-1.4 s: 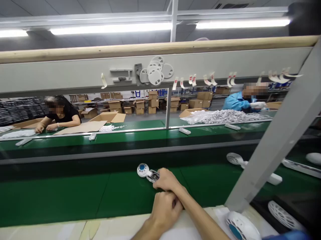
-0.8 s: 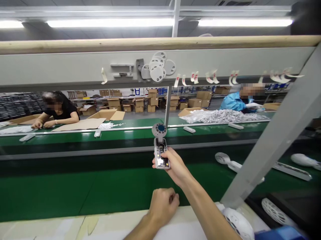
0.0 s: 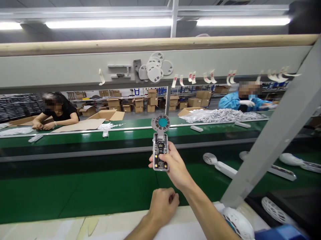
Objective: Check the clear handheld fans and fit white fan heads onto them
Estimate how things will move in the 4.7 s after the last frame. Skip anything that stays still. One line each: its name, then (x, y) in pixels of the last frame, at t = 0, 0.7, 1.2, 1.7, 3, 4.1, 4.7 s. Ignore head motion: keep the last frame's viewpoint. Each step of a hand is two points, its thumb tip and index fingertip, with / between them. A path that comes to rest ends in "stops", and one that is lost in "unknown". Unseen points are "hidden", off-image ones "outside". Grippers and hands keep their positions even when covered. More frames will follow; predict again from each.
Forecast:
clear handheld fan with white head: (161, 143) (160, 144) (161, 145) (163, 144) (191, 152) (160, 163) (150, 166)
right hand: (159, 154)/(159, 144) (159, 156)/(159, 141) (158, 155)/(159, 139) (160, 154)/(160, 139) (177, 146)/(185, 141) (166, 179)/(159, 168) (161, 180)/(157, 164)

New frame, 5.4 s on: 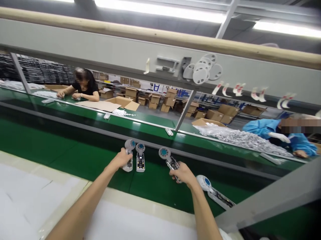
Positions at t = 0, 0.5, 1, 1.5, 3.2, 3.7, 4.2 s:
clear handheld fan with white head: (129, 155) (146, 146) (149, 146) (148, 146) (151, 148) (139, 140) (114, 147)
clear handheld fan with white head: (171, 163) (168, 146) (168, 144) (164, 144) hidden hidden hidden
left hand: (134, 155)/(130, 152) (154, 154)/(149, 139) (157, 156)/(150, 136) (157, 157)/(151, 136) (158, 160)/(152, 138) (148, 146)/(138, 137) (132, 139)/(124, 139)
right hand: (168, 171)/(173, 166) (173, 156)/(171, 149) (173, 158)/(175, 142) (175, 159)/(176, 142) (178, 155)/(183, 140) unknown

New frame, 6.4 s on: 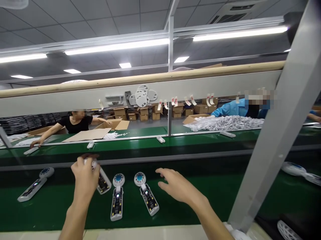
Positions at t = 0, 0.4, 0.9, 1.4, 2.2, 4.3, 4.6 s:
clear handheld fan with white head: hidden (128, 175) (144, 168) (139, 172) (134, 172) (142, 168) (148, 176)
right hand: (160, 183)/(155, 170) (142, 195)/(134, 167) (149, 177)/(150, 151) (148, 180)/(148, 153) (147, 184)/(148, 154) (165, 171)/(161, 160) (156, 173)/(155, 155)

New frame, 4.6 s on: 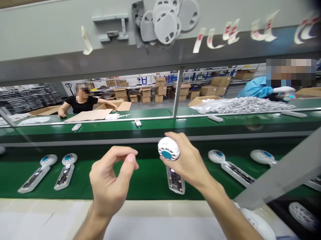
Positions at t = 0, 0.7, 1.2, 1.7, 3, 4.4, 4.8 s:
clear handheld fan with white head: (173, 165) (160, 166) outside stops
clear handheld fan with white head: (232, 168) (232, 168) (232, 168) (192, 172) hidden hidden hidden
left hand: (131, 154)/(136, 155) (134, 154)/(138, 156) (133, 155)/(138, 156) (132, 156)/(137, 156) (170, 193)/(158, 139) (166, 183)/(161, 140) (152, 165)/(154, 144)
right hand: (166, 155)/(165, 136) (164, 175)/(155, 155) (177, 168)/(174, 156) (196, 180)/(192, 174) (166, 162)/(163, 132) (170, 159)/(165, 131) (186, 147)/(180, 128)

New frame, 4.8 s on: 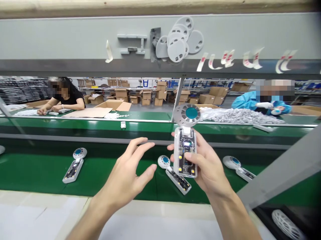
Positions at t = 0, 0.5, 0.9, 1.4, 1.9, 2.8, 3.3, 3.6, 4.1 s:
clear handheld fan with white head: hidden (175, 161) (172, 166) (171, 170) (128, 187) stops
clear handheld fan with white head: (175, 175) (175, 175) (175, 175) (145, 172) (142, 170) (125, 147) (129, 148) (139, 150) (143, 151)
clear handheld fan with white head: (243, 171) (243, 171) (243, 171) (243, 171) (243, 171) (178, 175) hidden (159, 146) (166, 147)
left hand: (151, 164)/(154, 145) (153, 165)/(155, 155) (152, 171)/(155, 159) (149, 173)/(139, 180) (145, 172)/(139, 164) (138, 157)/(131, 134) (141, 158)/(135, 135) (148, 163)/(141, 137) (151, 164)/(145, 137)

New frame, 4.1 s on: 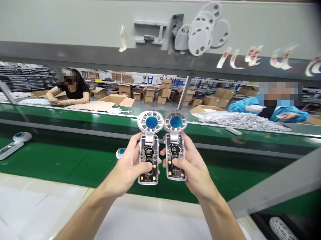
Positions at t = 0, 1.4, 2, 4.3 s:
clear handheld fan with white head: (149, 149) (146, 148) (146, 147) (129, 154)
clear handheld fan with white head: hidden (175, 144) (177, 141) (209, 152)
left hand: (155, 162)/(149, 134) (152, 160)/(146, 135) (153, 158)/(146, 134) (145, 152)/(126, 132)
right hand: (172, 156)/(176, 130) (176, 157)/(178, 131) (178, 155)/(180, 131) (180, 150)/(189, 130)

